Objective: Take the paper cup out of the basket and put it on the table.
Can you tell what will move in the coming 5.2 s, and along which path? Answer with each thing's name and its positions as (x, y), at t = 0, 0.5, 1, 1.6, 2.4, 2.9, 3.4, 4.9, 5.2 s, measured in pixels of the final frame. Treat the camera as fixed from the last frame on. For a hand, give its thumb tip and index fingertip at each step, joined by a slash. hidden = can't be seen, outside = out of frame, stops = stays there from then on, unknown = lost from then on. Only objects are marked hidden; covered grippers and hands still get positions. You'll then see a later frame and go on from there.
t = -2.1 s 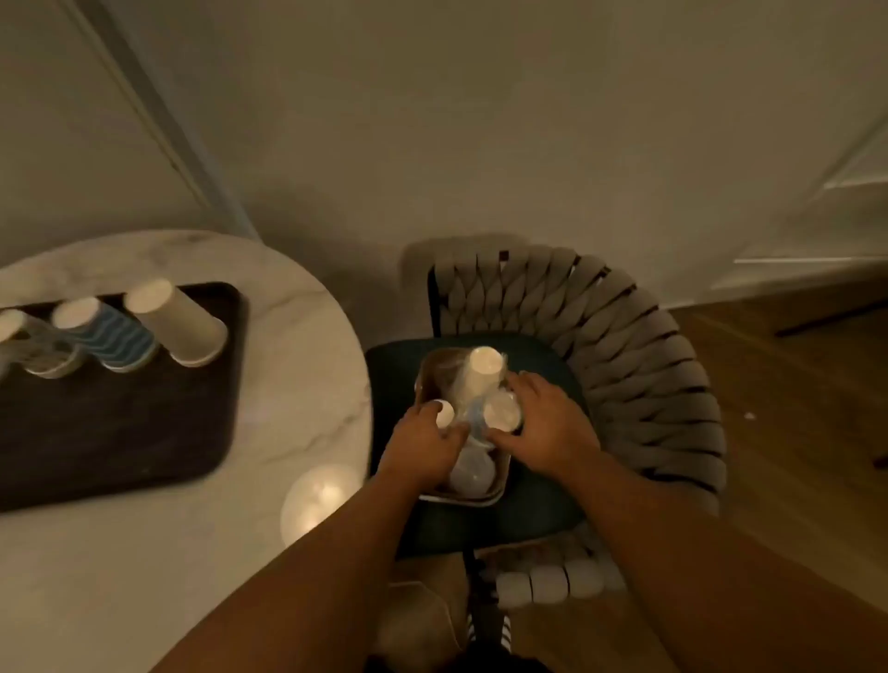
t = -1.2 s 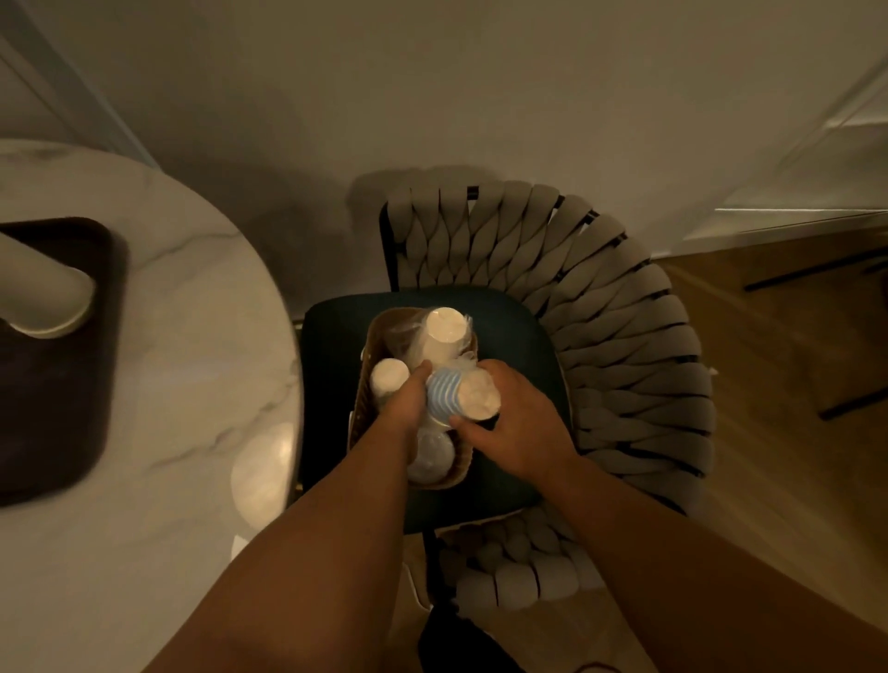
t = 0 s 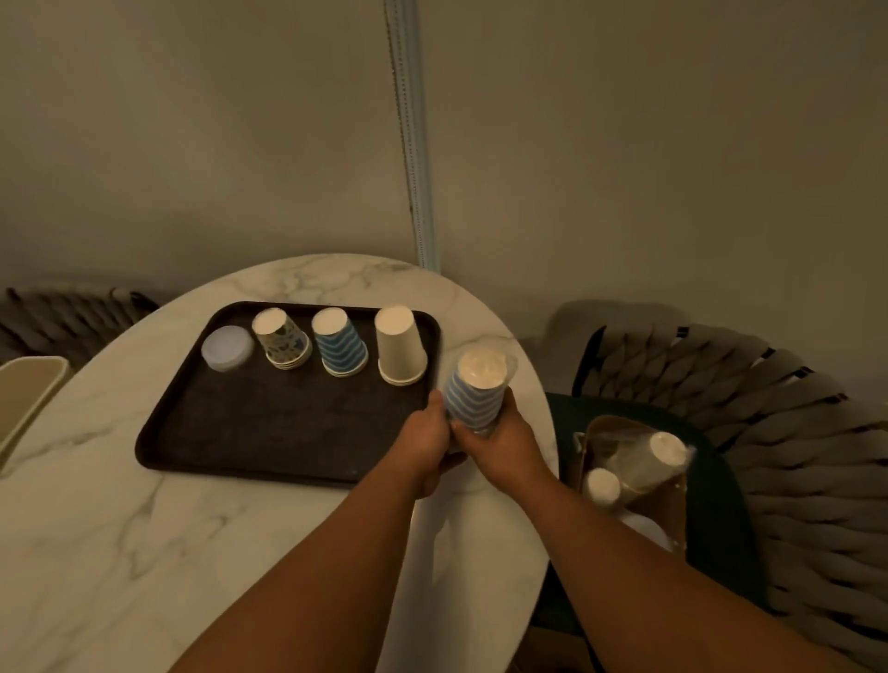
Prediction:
wrapped stack of blue wave cups: (477, 391) (464, 403) stops
wrapped stack of clear lids: (645, 531) (645, 531) (645, 531) (634, 547) (624, 561) (623, 560) (638, 551) (440, 490) (439, 480)
left hand: (437, 393)/(467, 410) (424, 417)/(441, 455) (595, 508)/(593, 536) (634, 507)/(623, 527) (621, 528)/(627, 539) (619, 528)/(628, 540) (636, 517)/(635, 534) (399, 464)/(412, 482) (373, 445)/(429, 466)
right hand: (443, 418)/(479, 379) (439, 440)/(492, 387) (632, 459)/(643, 440) (648, 539)/(651, 528) (650, 549)/(631, 518) (647, 548)/(630, 515) (669, 540)/(655, 505) (452, 456)/(431, 462) (452, 447)/(446, 448)

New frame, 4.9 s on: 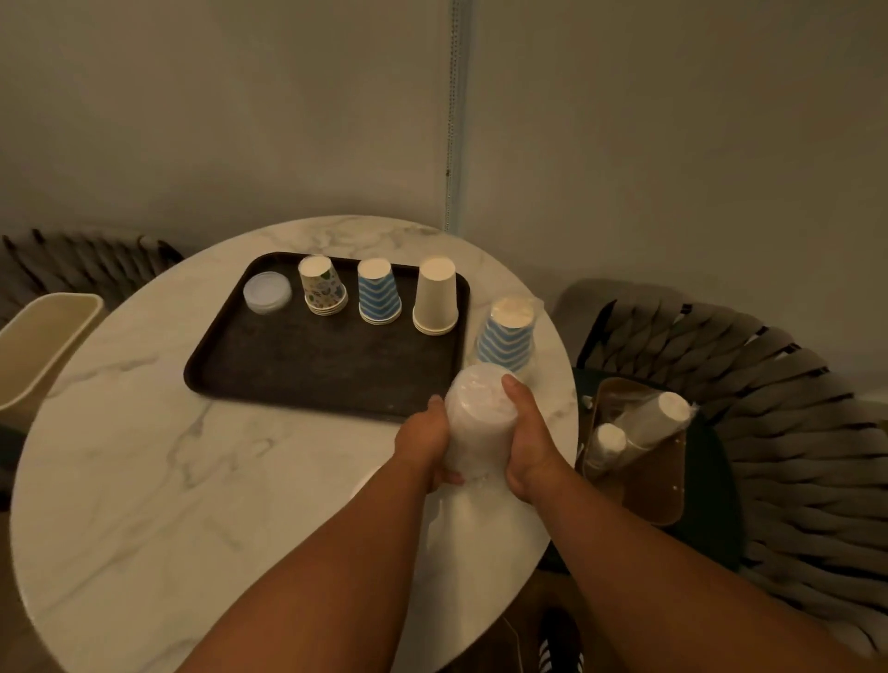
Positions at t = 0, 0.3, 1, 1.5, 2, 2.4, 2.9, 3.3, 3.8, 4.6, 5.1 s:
wrapped stack of speckled cups: (605, 448) (605, 448) (605, 448) (609, 446) (613, 443) (597, 463) (609, 472) (602, 479) (600, 486) (638, 455) (735, 319)
left hand: (447, 393)/(453, 414) (435, 366)/(477, 392) (457, 361)/(466, 395) (677, 333)/(665, 341) (640, 441)/(626, 426) (618, 454)/(608, 438) (626, 453)/(624, 430) (628, 467)/(618, 446) (619, 486)/(613, 455) (672, 462)/(657, 412) (832, 340)/(768, 278)
right hand: (501, 382)/(478, 390) (500, 375)/(488, 382) (521, 372)/(513, 381) (631, 393)/(601, 407) (626, 450)/(608, 451) (602, 444)/(583, 457) (612, 444)/(587, 450) (603, 445)/(580, 463) (595, 454)/(575, 467) (641, 447)/(609, 447) (773, 310)/(695, 315)

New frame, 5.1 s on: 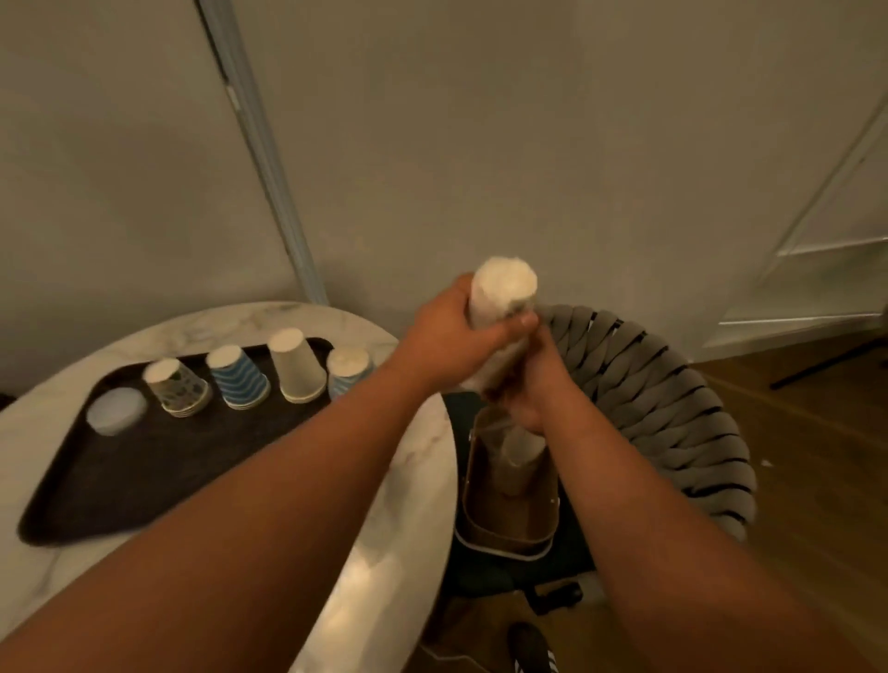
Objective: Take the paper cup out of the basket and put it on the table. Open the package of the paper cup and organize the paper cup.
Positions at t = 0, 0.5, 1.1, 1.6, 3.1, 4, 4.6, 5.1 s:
wrapped stack of clear lids: (338, 462) (338, 462) (340, 473) (347, 466) (348, 493) stops
wrapped stack of speckled cups: (499, 319) (175, 377) (255, 503) stops
tall stack of white paper cups: (518, 458) (518, 458) (518, 458) (518, 458) (527, 441) (530, 439) (548, 370) (275, 538)
clear plastic wrapper with yellow label: (511, 452) (511, 452) (511, 452) (511, 452) (524, 439) (526, 437) (542, 369) (281, 521)
left hand: (539, 319)/(503, 283) (226, 399)/(178, 350) (288, 515)/(246, 480) (219, 485)/(169, 449) (513, 439)/(511, 447) (507, 436)/(519, 449) (510, 380)/(515, 400) (258, 524)/(316, 541)
right hand: (526, 304)/(483, 323) (263, 362)/(274, 347) (309, 462)/(307, 427) (317, 437)/(326, 407) (528, 424)/(530, 405) (535, 415)/(535, 402) (554, 362)/(555, 332) (227, 618)/(290, 481)

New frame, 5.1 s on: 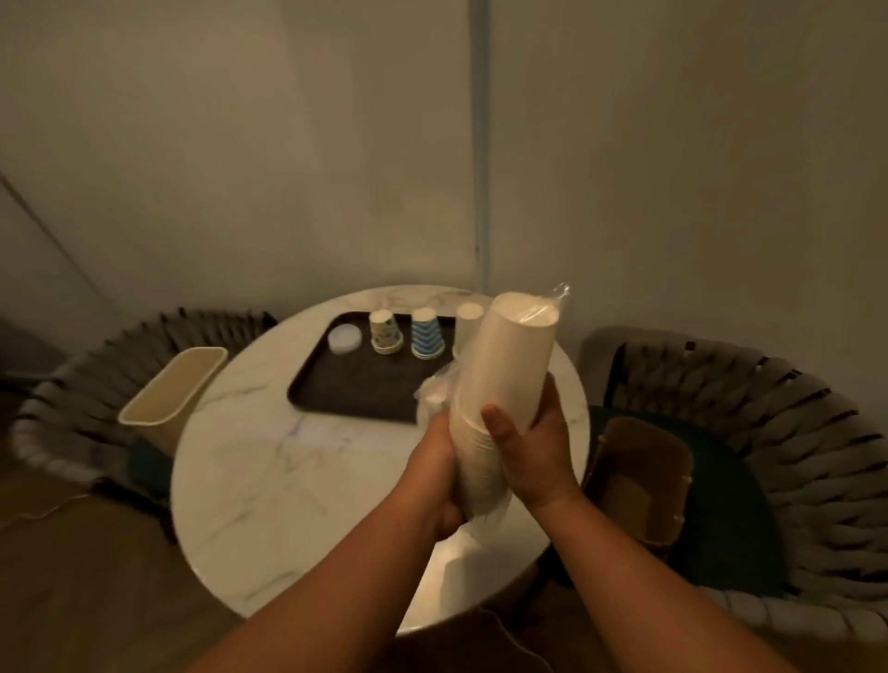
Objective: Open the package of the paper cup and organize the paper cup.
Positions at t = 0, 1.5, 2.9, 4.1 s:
tall stack of white paper cups: (497, 395) (351, 397) (336, 391) (336, 391)
clear plastic wrapper with yellow label: (497, 391) (335, 389) (307, 306) (137, 336)
left hand: (475, 395)/(497, 429) (340, 407)/(343, 414) (306, 348)/(316, 353) (142, 336)/(141, 277)
right hand: (481, 413)/(509, 368) (313, 420)/(348, 375) (302, 330)/(326, 311) (171, 335)/(170, 332)

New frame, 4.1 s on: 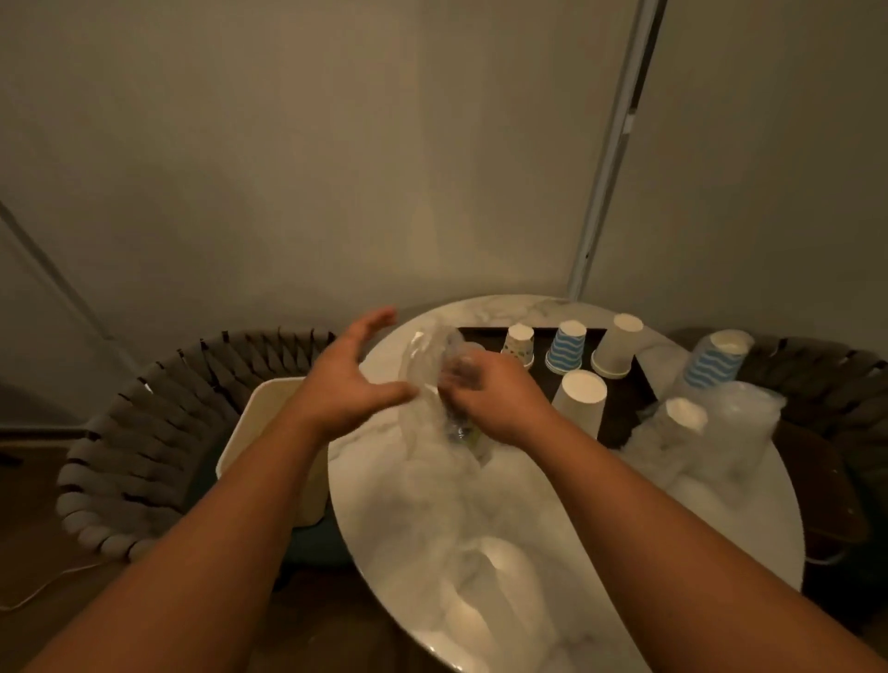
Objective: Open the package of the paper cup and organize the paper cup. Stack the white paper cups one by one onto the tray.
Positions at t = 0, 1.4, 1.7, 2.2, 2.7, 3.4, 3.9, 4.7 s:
tall stack of white paper cups: (579, 405) (579, 405) (579, 405) (579, 405) (579, 405) (579, 405) (579, 405) (543, 378)
clear plastic wrapper with yellow label: (441, 389) (495, 563) (492, 546) (444, 496) (413, 423) (434, 429) (431, 409) (431, 409)
left hand: (417, 385)/(398, 310) (495, 589)/(495, 533) (462, 568)/(461, 523) (409, 484)/(397, 484) (429, 449)/(429, 429) (450, 469)/(430, 415) (536, 460)/(507, 409) (568, 400)/(548, 383)
right hand: (442, 381)/(437, 377) (477, 576)/(479, 531) (517, 576)/(514, 528) (464, 544)/(472, 496) (417, 478)/(438, 446) (444, 519)/(457, 473) (591, 530)/(586, 508) (526, 425)/(557, 390)

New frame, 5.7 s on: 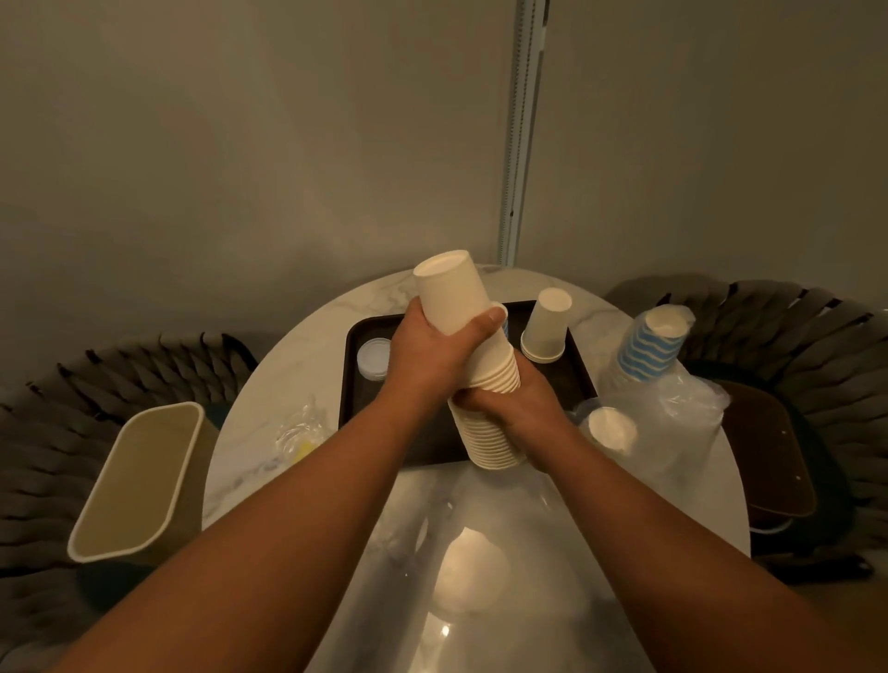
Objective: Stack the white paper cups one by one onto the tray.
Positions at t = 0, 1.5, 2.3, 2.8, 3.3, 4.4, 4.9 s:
tall stack of white paper cups: (475, 375) (500, 369) (512, 357) (600, 238) (664, 168) (659, 256) (660, 237)
short stack of white paper cups: hidden (533, 250) (569, 312) stops
white paper cup: hidden hidden hidden (635, 155) (692, 77) (576, 293) (574, 300)
left hand: (496, 309)/(447, 290) (542, 250)/(522, 222) (563, 263)/(548, 239) (655, 184)/(614, 137) (711, 83)/(645, 66) (575, 290)/(550, 260) (641, 209)/(593, 182)
right hand: (452, 396)/(473, 350) (468, 396)/(505, 369) (475, 387)/(508, 355) (567, 263)/(566, 236) (631, 185)/(647, 160) (649, 270)/(641, 268) (656, 254)/(640, 245)

